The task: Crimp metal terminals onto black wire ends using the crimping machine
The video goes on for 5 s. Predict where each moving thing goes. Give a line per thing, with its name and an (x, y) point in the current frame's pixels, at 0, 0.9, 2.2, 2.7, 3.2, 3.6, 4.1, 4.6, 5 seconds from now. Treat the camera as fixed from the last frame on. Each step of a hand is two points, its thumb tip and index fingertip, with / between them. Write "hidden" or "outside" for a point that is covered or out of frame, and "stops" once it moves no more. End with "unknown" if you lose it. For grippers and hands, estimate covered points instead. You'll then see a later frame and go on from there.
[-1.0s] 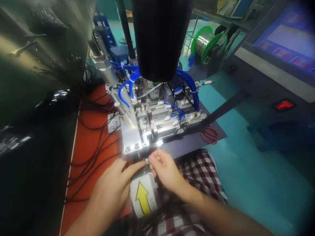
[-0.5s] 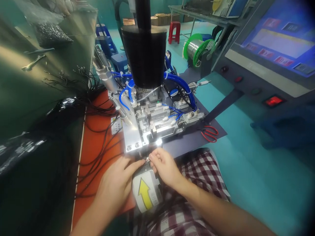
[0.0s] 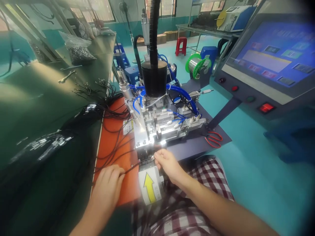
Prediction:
black cable with stripped end: (127, 172) (127, 168) (116, 155) stops
black cable with stripped end: hidden hidden hidden hidden hidden (71, 196) (103, 178) (119, 187) (105, 185)
left hand: (123, 175)/(125, 174) (110, 183)/(122, 172) (128, 167)/(126, 157) (83, 207)/(78, 197) (80, 202)/(75, 195) (80, 187)/(79, 184) (97, 184)/(98, 182) (114, 189)/(116, 179) (152, 164)/(154, 166)
right hand: (151, 152)/(157, 160) (165, 155)/(167, 165) unknown

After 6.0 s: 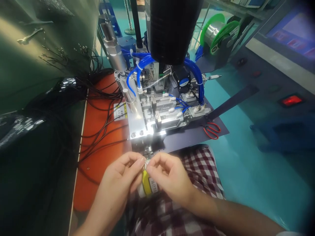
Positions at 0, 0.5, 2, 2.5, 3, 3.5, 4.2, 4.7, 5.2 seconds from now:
black cable with stripped end: (91, 180) (90, 181) (94, 178) (96, 175) (95, 175) (93, 178) (93, 175) stops
left hand: (146, 158)/(144, 169) (147, 157)/(145, 167) (148, 150)/(144, 159) (149, 152)/(147, 159) (148, 152)/(146, 164) (151, 155)/(147, 168) (140, 157)/(147, 152) stops
right hand: (146, 170)/(151, 171) (146, 165)/(151, 165) (149, 156)/(152, 157) (147, 154)/(154, 158) (147, 157)/(152, 158) (151, 157)/(156, 163) (154, 145)/(160, 152) (153, 147)/(156, 152) (153, 146)/(156, 152)

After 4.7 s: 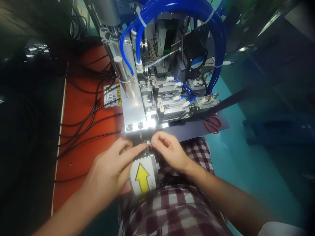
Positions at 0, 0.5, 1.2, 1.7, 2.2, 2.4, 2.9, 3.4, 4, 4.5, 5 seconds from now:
left hand: (133, 155)/(144, 146) (134, 155)/(144, 146) (132, 156)/(144, 145) (130, 157)/(144, 145) (129, 157)/(143, 145) (129, 157)/(144, 145) (130, 156)/(144, 145) (131, 156)/(144, 145) (130, 158)/(144, 146) (129, 160)/(143, 146) (129, 161)/(144, 146)

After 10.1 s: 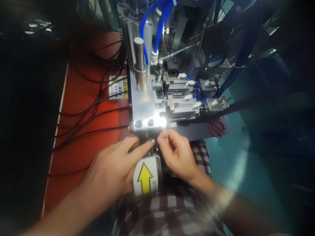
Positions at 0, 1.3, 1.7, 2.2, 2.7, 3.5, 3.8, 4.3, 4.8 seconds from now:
black cable with stripped end: (71, 172) (75, 169) (77, 166) (76, 168) (78, 167) (75, 168) (75, 169) (73, 169) (72, 170)
right hand: (159, 140)/(160, 145) (158, 145)/(159, 149) (156, 148)/(157, 153) (161, 142)/(160, 146) (158, 143)/(162, 146) (162, 141)/(161, 147) stops

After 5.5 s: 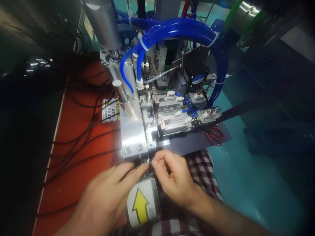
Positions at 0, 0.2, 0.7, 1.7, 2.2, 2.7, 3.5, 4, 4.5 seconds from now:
black cable with stripped end: (61, 208) (61, 209) (61, 209) (62, 211) (61, 212) (61, 210) (60, 212) (59, 213) (59, 215)
left hand: (127, 182)/(144, 165) (127, 182)/(144, 165) (128, 181)/(144, 165) (132, 182)/(143, 167) (130, 181)/(142, 166) (129, 180)/(142, 166) (129, 180)/(142, 166) (130, 179)/(142, 165) (132, 178)/(143, 167)
right hand: (156, 163)/(155, 168) (156, 162)/(156, 167) (156, 162)/(156, 168) (156, 160)/(156, 167) (155, 164)/(156, 168) (155, 161)/(157, 167) (157, 157)/(160, 162) (150, 157)/(152, 162) (152, 159)/(154, 165)

